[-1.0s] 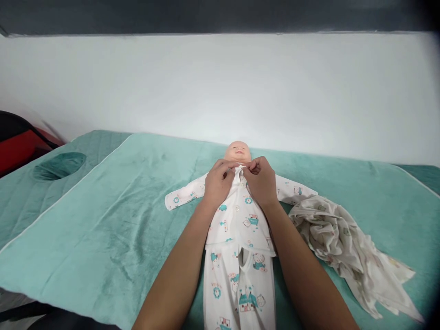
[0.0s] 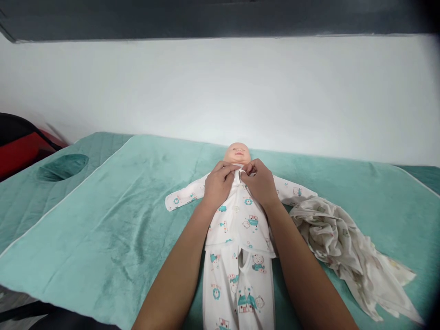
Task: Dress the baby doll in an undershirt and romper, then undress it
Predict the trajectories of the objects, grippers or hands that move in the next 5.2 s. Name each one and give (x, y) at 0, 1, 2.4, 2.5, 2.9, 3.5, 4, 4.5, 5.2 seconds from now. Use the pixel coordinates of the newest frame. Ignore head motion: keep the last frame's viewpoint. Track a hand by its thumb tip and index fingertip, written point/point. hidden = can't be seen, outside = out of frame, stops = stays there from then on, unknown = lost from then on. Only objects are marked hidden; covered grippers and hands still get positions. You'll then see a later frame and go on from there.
left hand: (233, 172)/(242, 169) (239, 183)/(244, 185) (239, 183)/(242, 187) (239, 183)/(240, 189) (232, 183)/(232, 176) (233, 198)/(235, 197) (237, 203)/(236, 204) (237, 207)/(237, 204) (231, 206)/(226, 203)
right hand: (245, 174)/(249, 174) (255, 172)/(257, 170) (247, 186)/(246, 190) (247, 185)/(247, 188) (254, 182)/(256, 186) (238, 207)/(252, 212) (246, 212)/(249, 222) (243, 200)/(247, 210) (245, 199)/(248, 204)

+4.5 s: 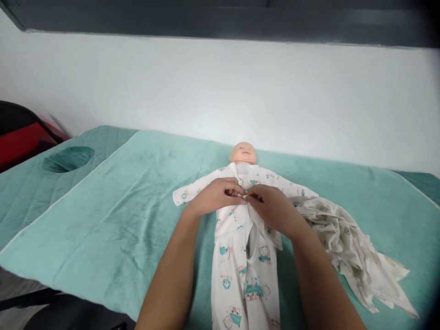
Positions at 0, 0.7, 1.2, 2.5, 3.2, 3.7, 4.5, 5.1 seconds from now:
baby doll: (243, 194) (243, 194) (243, 194) (243, 193) (259, 187) (246, 196) (241, 189) (229, 186)
white baby top with teal print: (244, 202) (245, 201) (272, 199) (216, 202) (224, 204) (215, 205) (273, 196) (270, 195)
left hand: (246, 203)/(246, 200) (241, 201)/(236, 198) (200, 176)/(200, 171) (205, 174)/(208, 179) (197, 184)/(201, 185) (193, 193)/(192, 181) (272, 188)/(269, 172) (267, 180)/(272, 176)
right hand: (252, 196)/(255, 206) (254, 195)/(256, 200) (306, 193)/(307, 200) (214, 186)/(214, 182) (231, 170)/(226, 166) (230, 173)/(225, 164) (303, 186)/(299, 187) (308, 186)/(302, 186)

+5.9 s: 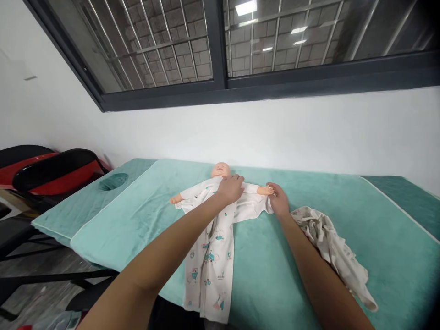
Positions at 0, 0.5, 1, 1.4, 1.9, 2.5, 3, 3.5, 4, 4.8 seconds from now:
white baby pants with teal print: (211, 252) (209, 247) (207, 255) (208, 257) (211, 261) (218, 265) (218, 284) (218, 323) hidden (176, 246)
left hand: (242, 189)/(242, 183) (200, 203)/(202, 193) (201, 207)/(199, 211) (196, 228)/(199, 215) (196, 225)/(197, 225) (201, 242)/(201, 243) (208, 325)/(205, 256) outside/(208, 289) outside/(142, 306) (188, 217)/(190, 211)
right hand: (270, 193)/(267, 184) (232, 208)/(234, 195) (228, 205)/(234, 203) (227, 209)/(234, 209) (230, 213)/(238, 217) (236, 232)/(238, 236) outside/(229, 256) outside/(215, 291) unknown

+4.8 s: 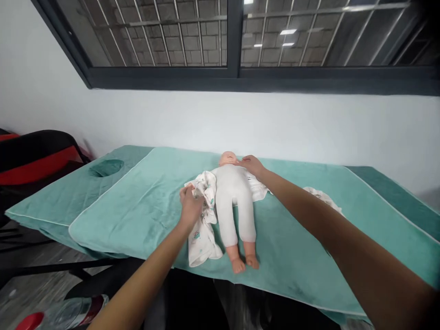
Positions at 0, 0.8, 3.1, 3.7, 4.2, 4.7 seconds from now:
baby doll: (232, 185) (219, 167) (172, 168) stops
white baby top with teal print: (256, 187) (256, 187) (117, 295) (125, 304) stops
white baby pants with teal print: (203, 218) (190, 226) (107, 313) (114, 321) stops
cream baby undershirt: (339, 227) (339, 227) (339, 227) (339, 227) (347, 220) (332, 241)
cream floral baby garment: (320, 197) (320, 197) (320, 197) (320, 197) (320, 197) (291, 202)
left hand: (211, 193)/(210, 190) (204, 170)/(212, 175) (140, 305)/(122, 298) unknown
right hand: (236, 162)/(241, 160) (216, 144)/(220, 148) (261, 205)/(258, 204) (297, 220)/(293, 213) (339, 231)/(337, 226) (319, 228)/(313, 223)

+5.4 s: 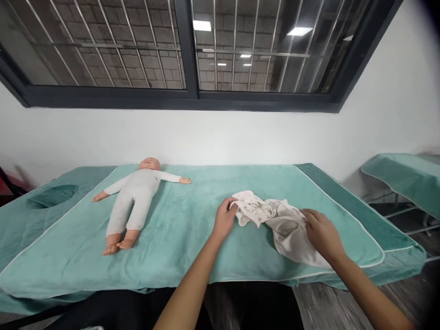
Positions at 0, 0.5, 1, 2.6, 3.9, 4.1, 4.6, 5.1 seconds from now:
cream baby undershirt: (297, 234) (294, 242) (294, 242) (330, 188) (235, 223) (234, 231) (222, 206) (217, 232)
cream floral baby garment: (251, 208) (204, 205) (223, 208) (270, 217) (294, 219) stops
left hand: (237, 203)/(240, 202) (198, 171)/(194, 168) (204, 198)/(207, 199) (272, 197)/(269, 190) (233, 189)/(231, 198) (228, 184)/(226, 193) (177, 192)/(185, 184) (189, 201)/(182, 204)
right hand: (301, 220)/(294, 213) (222, 203)/(221, 203) (217, 164)/(226, 174) (329, 115)/(323, 123) (246, 185)/(239, 177) (232, 195)/(234, 192) (248, 192)/(258, 191) (247, 199)/(252, 202)

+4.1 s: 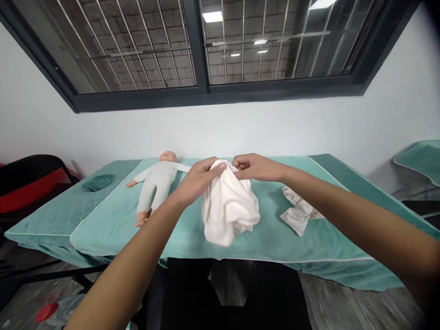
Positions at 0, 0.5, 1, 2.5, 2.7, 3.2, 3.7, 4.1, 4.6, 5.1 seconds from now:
cream baby undershirt: (229, 202) (224, 187) (223, 213) (225, 184) (224, 186) (224, 187) (217, 180) (216, 181) (218, 180) (216, 187)
left hand: (228, 166)/(227, 176) (188, 176)/(195, 170) (199, 187)/(194, 189) (204, 178)/(204, 174) (206, 178)/(205, 173) (189, 181)/(190, 181) (184, 174)/(186, 173) (221, 202)/(224, 194) (208, 195)/(213, 195) (202, 179)/(205, 177)
right hand: (232, 176)/(235, 175) (251, 178)/(261, 178) (252, 186)/(257, 189) (259, 166)/(260, 169) (256, 173)/(256, 176) (251, 181)/(249, 177) (258, 172)/(256, 173) (248, 173)/(247, 172) (240, 188)/(241, 191) (227, 183)/(227, 180)

